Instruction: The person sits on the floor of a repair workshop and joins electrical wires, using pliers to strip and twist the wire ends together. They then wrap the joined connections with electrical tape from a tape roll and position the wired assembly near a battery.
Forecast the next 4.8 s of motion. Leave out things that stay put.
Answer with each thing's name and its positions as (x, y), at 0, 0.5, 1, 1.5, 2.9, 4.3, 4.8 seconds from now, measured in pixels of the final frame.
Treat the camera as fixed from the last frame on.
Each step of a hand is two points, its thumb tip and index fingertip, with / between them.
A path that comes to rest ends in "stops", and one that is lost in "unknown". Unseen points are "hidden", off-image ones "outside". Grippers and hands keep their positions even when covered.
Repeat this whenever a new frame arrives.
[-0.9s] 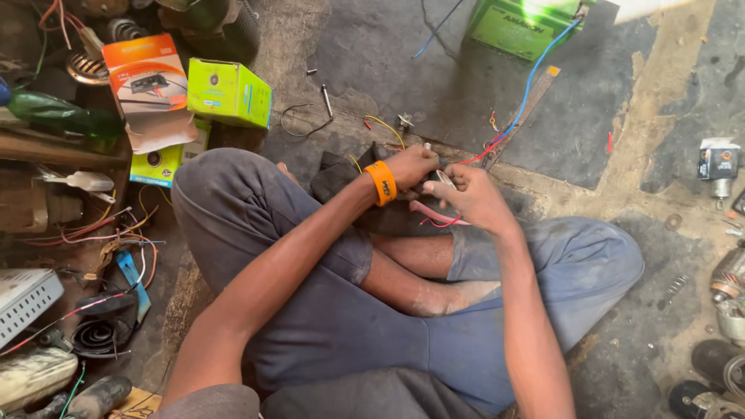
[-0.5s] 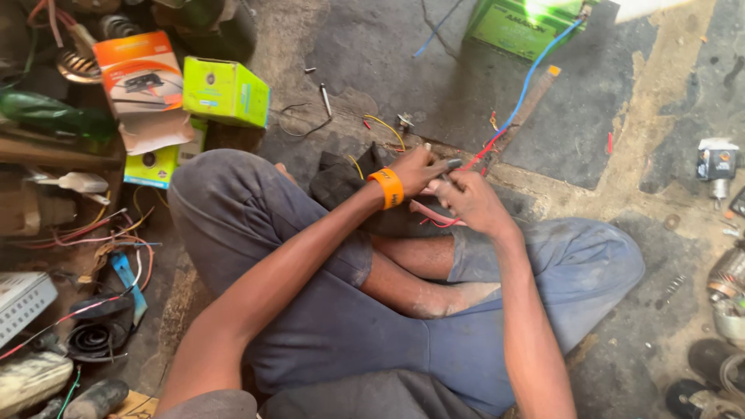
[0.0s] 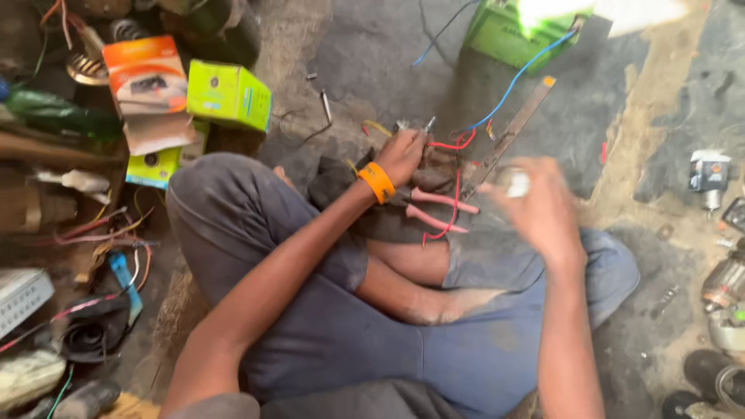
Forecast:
black connector assembly with red wires: (428, 137) (445, 150) (450, 151) (450, 163) (451, 164) (446, 162) (447, 156)
left hand: (428, 132)/(426, 147) (441, 151)/(437, 159) (450, 151)/(441, 172) (451, 161)/(441, 180) (446, 163)/(440, 172) (439, 153)/(438, 162) (446, 154)/(436, 174)
right hand: (481, 189)/(511, 165) (475, 184)/(485, 158) (449, 185)/(450, 174) (456, 175)/(458, 167) (461, 166)/(461, 165) (449, 172)/(450, 152) (451, 168)/(454, 158)

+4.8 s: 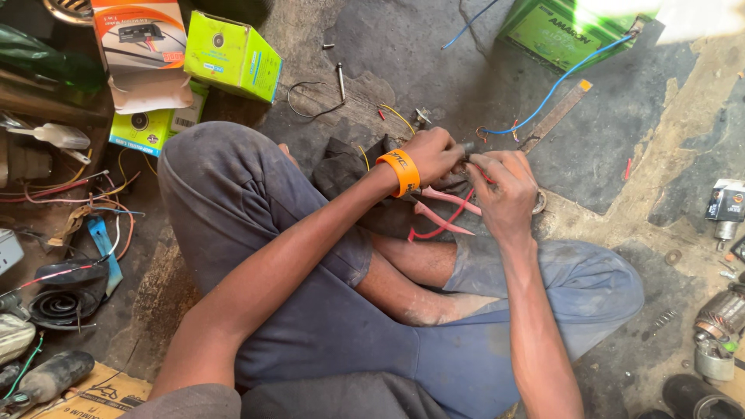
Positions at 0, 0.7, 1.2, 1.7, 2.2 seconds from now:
black connector assembly with red wires: (466, 152) (466, 172) (457, 164) stops
left hand: (464, 150)/(449, 169) (455, 185)/(448, 178) (450, 157)/(442, 177) stops
right hand: (470, 167)/(474, 158) (456, 190)/(455, 186) (460, 179)/(459, 170) (463, 170)/(466, 158) (465, 169)/(467, 172)

